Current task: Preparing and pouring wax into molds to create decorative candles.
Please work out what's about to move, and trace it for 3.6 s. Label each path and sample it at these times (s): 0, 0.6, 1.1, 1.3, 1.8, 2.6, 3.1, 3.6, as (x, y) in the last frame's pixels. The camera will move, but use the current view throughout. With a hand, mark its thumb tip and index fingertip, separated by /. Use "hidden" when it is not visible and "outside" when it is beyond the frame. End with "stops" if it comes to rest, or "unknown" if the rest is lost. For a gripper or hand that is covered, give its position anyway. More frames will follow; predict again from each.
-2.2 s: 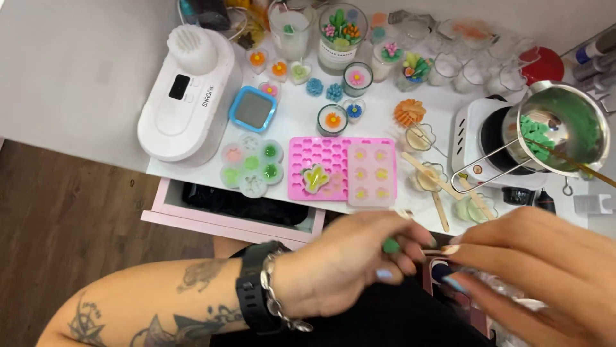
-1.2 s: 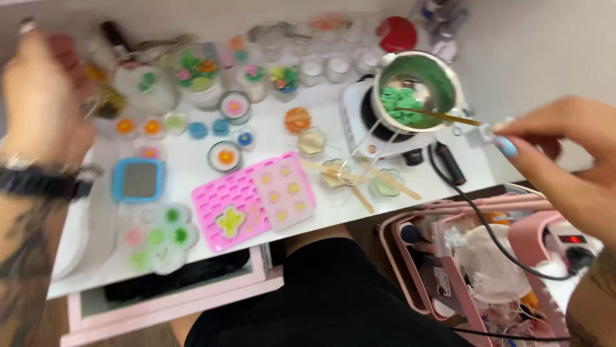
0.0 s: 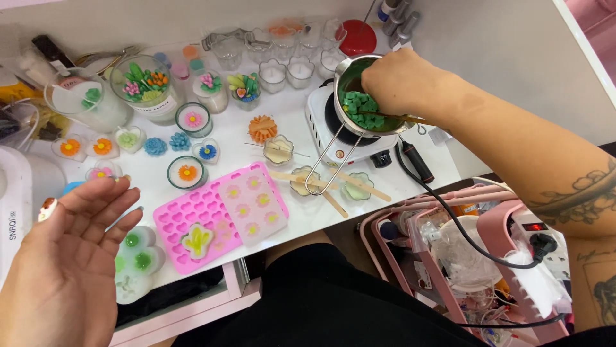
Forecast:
small green wax chunk: hidden hidden (261, 233) (259, 236) (259, 231) (252, 240) stops
left hand: (55, 205)/(108, 186) (161, 201)/(213, 195) (253, 206)/(277, 217) (247, 209)/(273, 217) (247, 209)/(277, 213) (233, 211)/(272, 214) (229, 212)/(268, 215) (227, 212)/(265, 216)
right hand: (389, 98)/(382, 95) (373, 125)/(375, 108) (377, 99)/(372, 92) (365, 110)/(367, 101) (373, 102)/(371, 97) (364, 96)/(359, 89) (374, 85)/(375, 83) (377, 100)/(370, 99)

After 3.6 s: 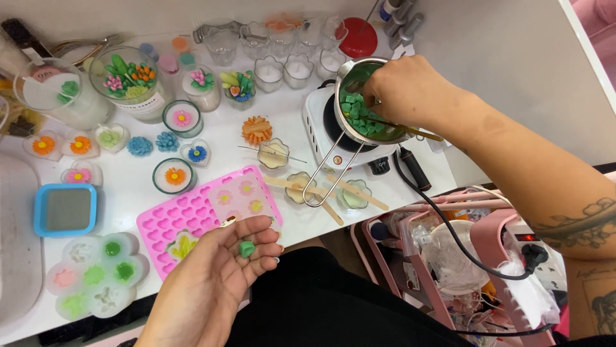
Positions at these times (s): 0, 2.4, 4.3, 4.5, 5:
long gold stirring spoon: (406, 129) (403, 137) (395, 121) stops
right hand: (381, 108)/(373, 106) (435, 156)/(445, 137) (390, 178)/(385, 181) (385, 170)/(383, 177) (385, 165)/(393, 166)

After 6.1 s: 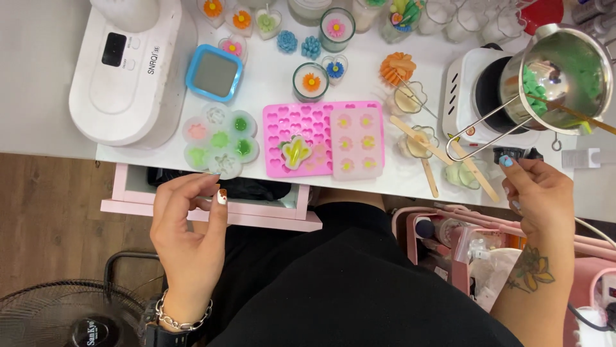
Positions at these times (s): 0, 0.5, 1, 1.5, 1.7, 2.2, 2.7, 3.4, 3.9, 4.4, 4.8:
left hand: (222, 192)/(214, 176) (239, 197)/(232, 183) (270, 203)/(274, 183) (277, 204)/(279, 176) stops
right hand: (505, 163)/(506, 165) (526, 174)/(527, 172) (352, 202)/(335, 182) (315, 188)/(290, 166) (316, 185)/(290, 164) (325, 175)/(302, 158) (313, 177)/(290, 161) (311, 172)/(293, 161) (325, 159)/(304, 149) (313, 175)/(289, 161) (314, 174)/(290, 156)

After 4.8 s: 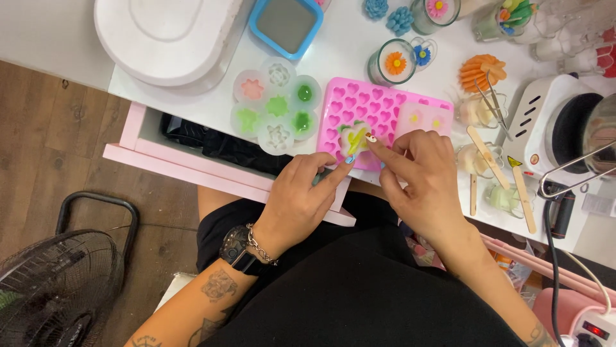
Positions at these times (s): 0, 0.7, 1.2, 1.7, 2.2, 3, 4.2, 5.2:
left hand: (329, 188)/(349, 162) (329, 189)/(351, 163) (331, 188)/(351, 163) (334, 187)/(352, 163) (335, 187)/(350, 163) (330, 184)/(343, 170) (339, 164)/(347, 148) (329, 167)/(340, 144)
right hand: (387, 168)/(370, 143) (382, 168)/(366, 147) (376, 165)/(360, 146) (371, 166)/(357, 145) (376, 167)/(358, 141) (546, 258)/(541, 282) outside (370, 140)/(353, 130)

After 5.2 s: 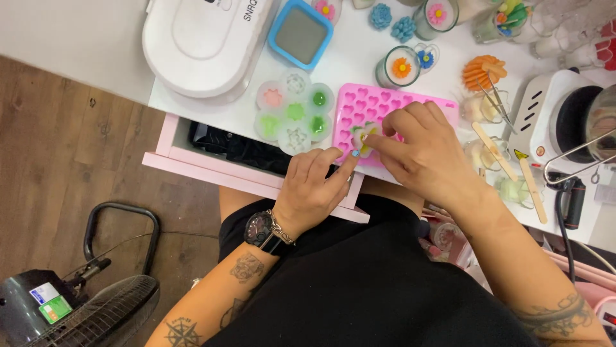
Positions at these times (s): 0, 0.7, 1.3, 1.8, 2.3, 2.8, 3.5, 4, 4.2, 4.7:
right hand: (381, 151)/(366, 141) (385, 154)/(370, 142) (389, 159)/(372, 144) (394, 151)/(376, 140) (387, 156)/(371, 141) (391, 150)/(379, 139) (405, 129)/(391, 121) (382, 171)/(363, 143) stops

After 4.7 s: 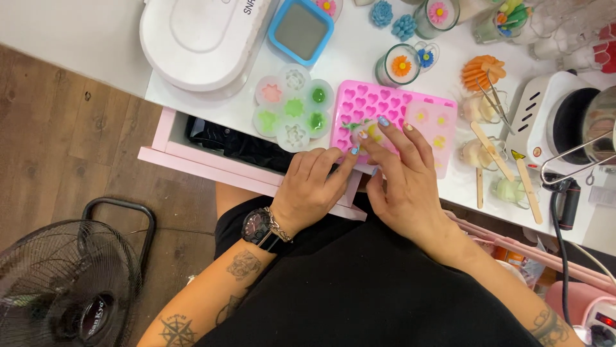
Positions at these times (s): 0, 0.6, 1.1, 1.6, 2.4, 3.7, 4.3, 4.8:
small translucent flower mold with yellow-green wax: (368, 136) (370, 132) (373, 136) (451, 144) (398, 153) (397, 155) (403, 154) (408, 154)
left hand: (343, 173)/(351, 153) (343, 173)/(349, 155) (342, 173)/(346, 154) (343, 175)/(349, 158) (345, 175)/(348, 157) (353, 177)/(358, 161) (362, 153)/(389, 148) (355, 153)/(379, 157)
right hand: (379, 171)/(367, 143) (364, 158)/(385, 115) (368, 154)/(388, 112) (471, 162)/(487, 107) (395, 172)/(422, 131) (400, 178)/(433, 135) (398, 175)/(439, 142) (403, 179)/(452, 145)

